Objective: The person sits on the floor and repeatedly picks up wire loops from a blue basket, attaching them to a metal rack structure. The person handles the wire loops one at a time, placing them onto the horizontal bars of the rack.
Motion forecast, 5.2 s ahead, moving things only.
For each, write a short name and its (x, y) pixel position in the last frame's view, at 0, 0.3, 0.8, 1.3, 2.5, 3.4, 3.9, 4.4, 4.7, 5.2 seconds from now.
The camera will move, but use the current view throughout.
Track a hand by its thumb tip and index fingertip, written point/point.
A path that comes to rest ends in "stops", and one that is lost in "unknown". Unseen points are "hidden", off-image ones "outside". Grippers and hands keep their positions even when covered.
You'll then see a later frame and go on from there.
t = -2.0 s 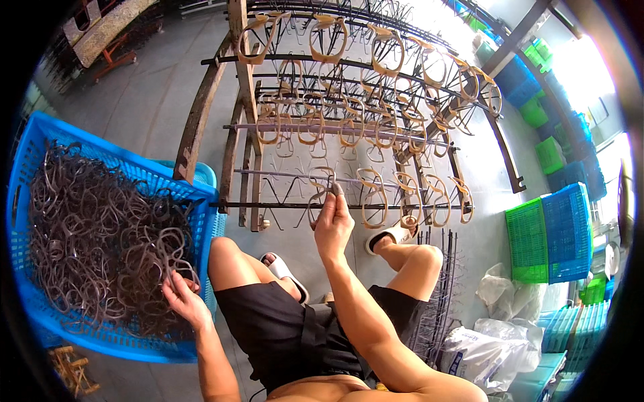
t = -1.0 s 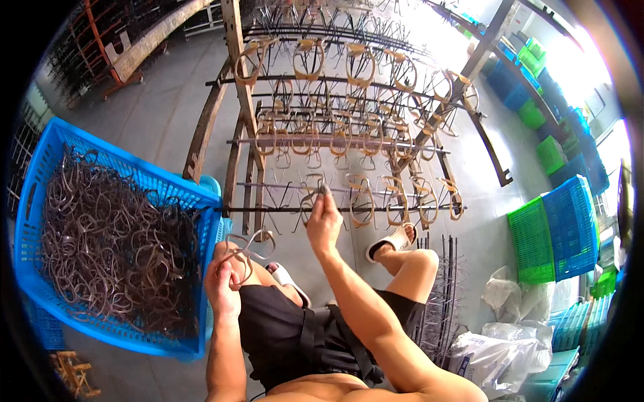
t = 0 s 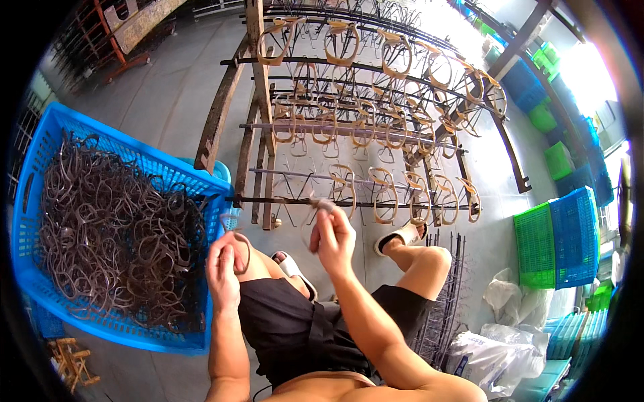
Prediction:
brown eyeglass frame: (342, 192) (342, 192) (342, 192) (342, 192) (342, 192) (342, 192) (342, 192) (343, 210) (334, 210) (334, 210)
brown eyeglass frame: (317, 221) (303, 193) (299, 194) (286, 195) (291, 191) (304, 195) (299, 195) (298, 210) stops
brown eyeglass frame: (235, 243) (224, 250) (236, 248) (235, 247) (239, 250) (224, 221) (251, 197) (243, 231) (267, 283) (459, 209)
left hand: (228, 247)/(232, 236) (218, 259)/(219, 247) (227, 253)/(227, 243) (226, 252)/(226, 243) (231, 256)/(230, 248) (256, 237)/(257, 232) (277, 204)/(279, 204) (237, 240)/(228, 227) (256, 288)/(255, 279) (202, 226)/(181, 220)
right hand: (320, 215)/(314, 209) (314, 193)/(307, 195) (308, 195)/(299, 200) (288, 195)/(290, 186) (294, 190)/(298, 179) (301, 209)/(300, 207) (298, 204)/(297, 209) (296, 230)/(303, 227) (294, 270)/(299, 251) (471, 225)/(461, 229)

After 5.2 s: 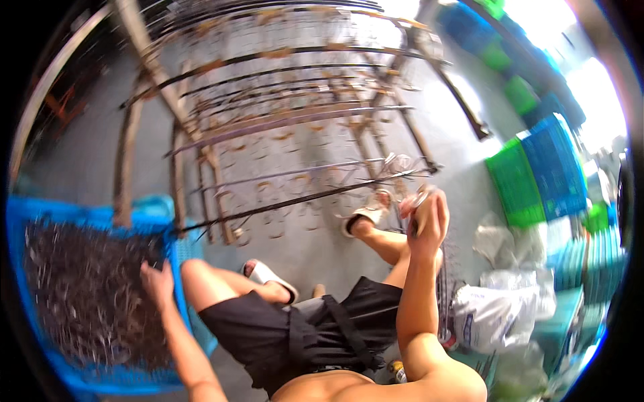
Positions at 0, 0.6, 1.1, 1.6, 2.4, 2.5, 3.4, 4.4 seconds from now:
brown eyeglass frame: (404, 183) (411, 172) (399, 170) (407, 165) (414, 170) stops
brown eyeglass frame: hidden hidden hidden (135, 270) (265, 273) (335, 229) (367, 173) (376, 173)
brown eyeglass frame: hidden hidden hidden (138, 280) (229, 289) (230, 290) (316, 247) (316, 256)
brown eyeglass frame: hidden hidden hidden (132, 277) (203, 265) (200, 259) (313, 271) (307, 281)
left hand: (163, 262)/(144, 261) (121, 265)/(123, 258) (119, 263)/(119, 262) (108, 281)/(116, 289) (194, 293)/(203, 278) (189, 285)/(206, 275) (303, 263)/(305, 258) (300, 271)/(302, 269)
right hand: (426, 196)/(415, 204) (429, 174)/(423, 170) (413, 172)/(406, 170) (422, 163)/(415, 161) (281, 253)/(278, 260) (346, 217)/(343, 228) (377, 179)/(374, 170) (396, 176)/(385, 180)

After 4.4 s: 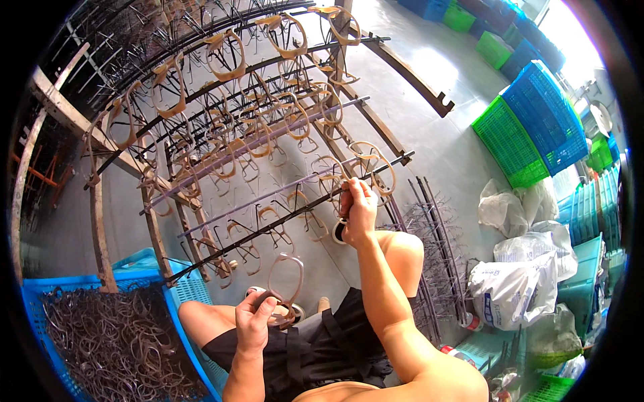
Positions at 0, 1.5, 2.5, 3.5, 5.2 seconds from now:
brown eyeglass frame: (285, 284) (289, 293) (280, 268) (295, 204) (288, 212)
brown eyeglass frame: (281, 310) (282, 317) (270, 297) (284, 313) (266, 265)
left hand: (271, 302)/(274, 299) (276, 307)/(282, 301) (257, 285)/(266, 282) (292, 322)/(289, 308) (230, 296)/(225, 283)
right hand: (355, 179)/(345, 186) (343, 175)/(335, 172) (288, 282)/(281, 277) (315, 199)/(307, 200) (273, 265)/(267, 258)

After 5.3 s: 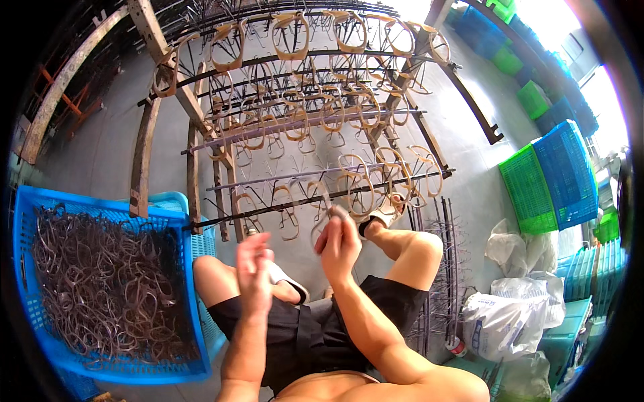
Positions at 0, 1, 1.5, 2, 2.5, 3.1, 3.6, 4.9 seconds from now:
brown eyeglass frame: (324, 211) (306, 191) (312, 194) stops
brown eyeglass frame: hidden hidden (157, 268) (276, 224) (275, 206) (271, 199) (258, 204) (265, 203)
brown eyeglass frame: hidden hidden (156, 281) (224, 279) (226, 270) (234, 266) (227, 268) (222, 253)
left hand: (261, 252)/(257, 239) (169, 271)/(164, 271) (132, 283)/(142, 281) (199, 284)/(206, 280) (212, 283)/(212, 275) (217, 278)/(219, 271) (215, 279)/(214, 272) (213, 276)/(213, 268)
right hand: (331, 220)/(326, 213) (316, 193)/(317, 183) (316, 214)/(325, 198) (279, 235)/(275, 226) (287, 206)/(286, 201) (284, 205)/(282, 195) (265, 206)/(268, 194) (244, 263)/(248, 241)

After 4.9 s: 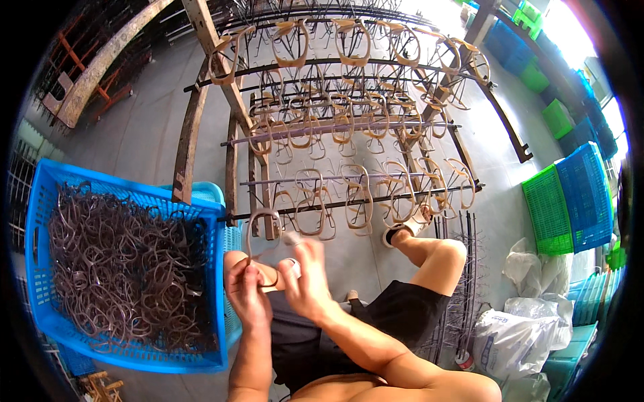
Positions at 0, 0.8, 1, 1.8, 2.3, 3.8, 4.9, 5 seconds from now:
black pronged rod: (357, 202) (357, 202) (357, 202) (357, 202) (357, 202) (360, 200) (391, 5) outside
brown eyeglass frame: (462, 184) (462, 184) (462, 184) (462, 184) (462, 184) hidden (596, 105) (575, 61)
brown eyeglass frame: (433, 187) (433, 187) (433, 187) (433, 187) (433, 187) hidden (578, 56) (546, 8)
brown eyeglass frame: (310, 202) (310, 202) (310, 202) (310, 202) (310, 202) hidden outside outside
brown eyeglass frame: (263, 246) (275, 212) (277, 206) (270, 205) (270, 206) hidden hidden outside
left hand: (251, 268)/(251, 260) (251, 222)/(251, 217) (254, 222)/(256, 218) (255, 225)/(256, 221) (252, 220)/(256, 222) (247, 224)/(248, 219) outside (161, 0)/outside
right hand: (286, 258)/(292, 237) (283, 222)/(286, 212) (284, 211)/(287, 203) (272, 215)/(275, 201) (272, 215)/(278, 199) (302, 264)/(302, 250) (589, 130)/(595, 118) (582, 93)/(583, 84)

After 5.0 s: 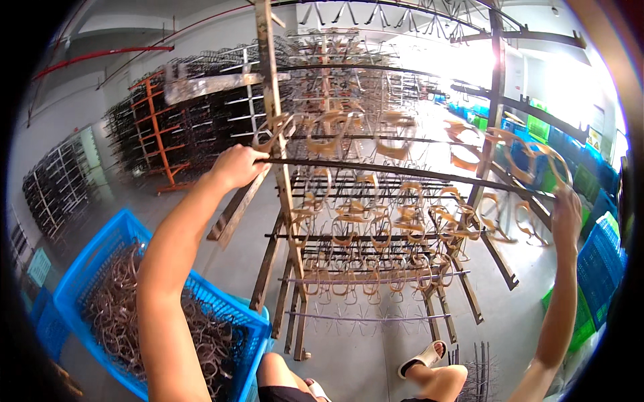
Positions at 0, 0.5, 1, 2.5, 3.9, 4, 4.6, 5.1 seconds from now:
black pronged rod: (415, 172) (401, 160) (408, 163) hidden hidden hidden hidden hidden
purple pronged rod: (368, 320) (368, 320) (368, 320) (405, 341) (385, 338) stops
small bunch of eyeglass frames: hidden hidden hidden hidden (233, 330) (238, 336) (258, 359) (294, 374)
left hand: (268, 167)/(266, 159) (272, 170)/(268, 163) (262, 167)/(260, 161) (296, 332)/(298, 336) (241, 337)/(239, 339) (252, 351)/(250, 352) (244, 355)/(246, 351) (298, 385)/(297, 381)
right hand: (563, 201)/(563, 192) (509, 166)/(510, 165) (513, 169)/(514, 160) (463, 333)/(457, 338) (360, 364)/(359, 356) (308, 367)/(306, 362) (272, 364)/(267, 370) (312, 372)/(307, 374)

